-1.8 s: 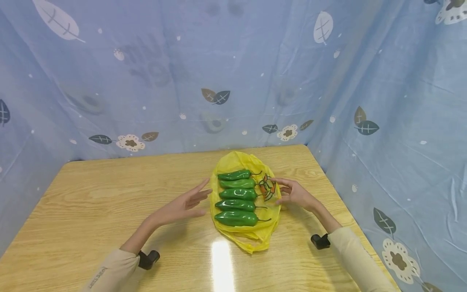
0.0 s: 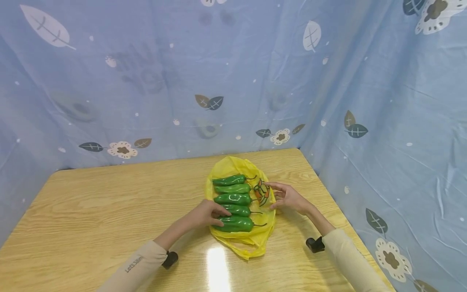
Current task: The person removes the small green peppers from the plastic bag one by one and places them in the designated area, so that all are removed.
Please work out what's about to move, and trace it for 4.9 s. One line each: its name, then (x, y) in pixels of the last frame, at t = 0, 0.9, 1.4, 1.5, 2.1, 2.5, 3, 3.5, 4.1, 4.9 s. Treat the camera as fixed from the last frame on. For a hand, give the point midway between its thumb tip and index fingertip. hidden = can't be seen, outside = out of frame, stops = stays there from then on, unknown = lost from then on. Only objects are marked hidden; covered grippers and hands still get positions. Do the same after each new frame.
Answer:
green pepper: (233, 225) (234, 226) (236, 226) (236, 226) (236, 227) (234, 225) (228, 215) (217, 223) (205, 219) (195, 199)
left hand: (229, 223) (228, 229) (231, 230) (231, 230) (231, 230) (229, 226) (221, 220) (210, 223) (198, 220) (188, 201)

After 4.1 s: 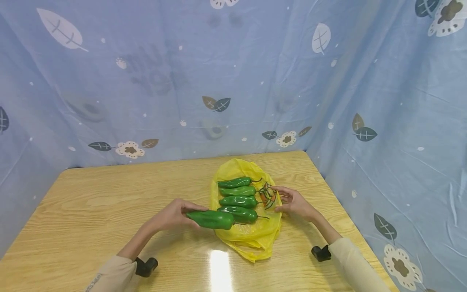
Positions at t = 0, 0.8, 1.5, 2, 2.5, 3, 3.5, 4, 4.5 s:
green pepper: (211, 220) (201, 200) (189, 183) (182, 171) (180, 172) (181, 181) (180, 185) stops
left hand: (204, 221) (193, 202) (182, 186) (175, 173) (174, 174) (176, 181) (175, 186) stops

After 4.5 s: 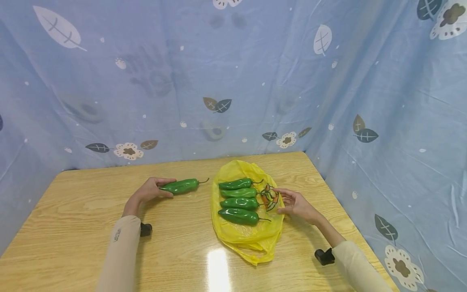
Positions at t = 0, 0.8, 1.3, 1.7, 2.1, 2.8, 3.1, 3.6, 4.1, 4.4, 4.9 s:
left hand: (174, 189) (167, 181) (171, 186) (177, 189) (183, 195) (195, 201) (199, 206) (214, 212) (226, 210) (232, 210) (235, 214)

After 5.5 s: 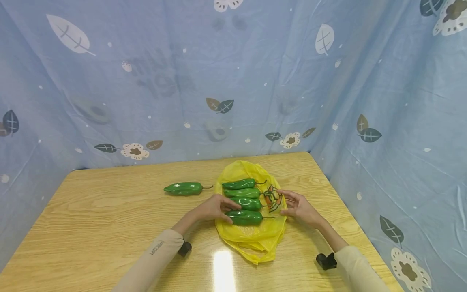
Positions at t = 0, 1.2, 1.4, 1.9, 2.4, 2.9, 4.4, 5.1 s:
green pepper: (244, 217) (247, 220) (244, 214) (234, 210) (225, 207) (213, 203) (189, 214) (188, 212)
left hand: (238, 217) (243, 221) (240, 217) (229, 212) (219, 210) (206, 207) (183, 218) (183, 214)

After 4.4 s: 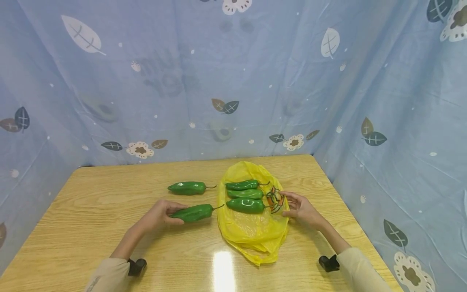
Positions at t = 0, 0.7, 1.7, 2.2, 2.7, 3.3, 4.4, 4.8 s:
green pepper: (193, 213) (192, 210) (193, 207) stops
left hand: (187, 217) (186, 213) (187, 210) (186, 208) (185, 207) (184, 204) (171, 195) (181, 199)

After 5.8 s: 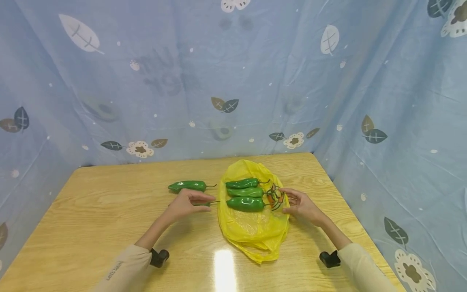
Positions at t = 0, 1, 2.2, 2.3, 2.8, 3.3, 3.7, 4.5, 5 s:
left hand: (213, 206) (240, 204) (253, 211) (253, 212) (255, 211) (254, 207) (252, 207) (245, 206) (238, 205)

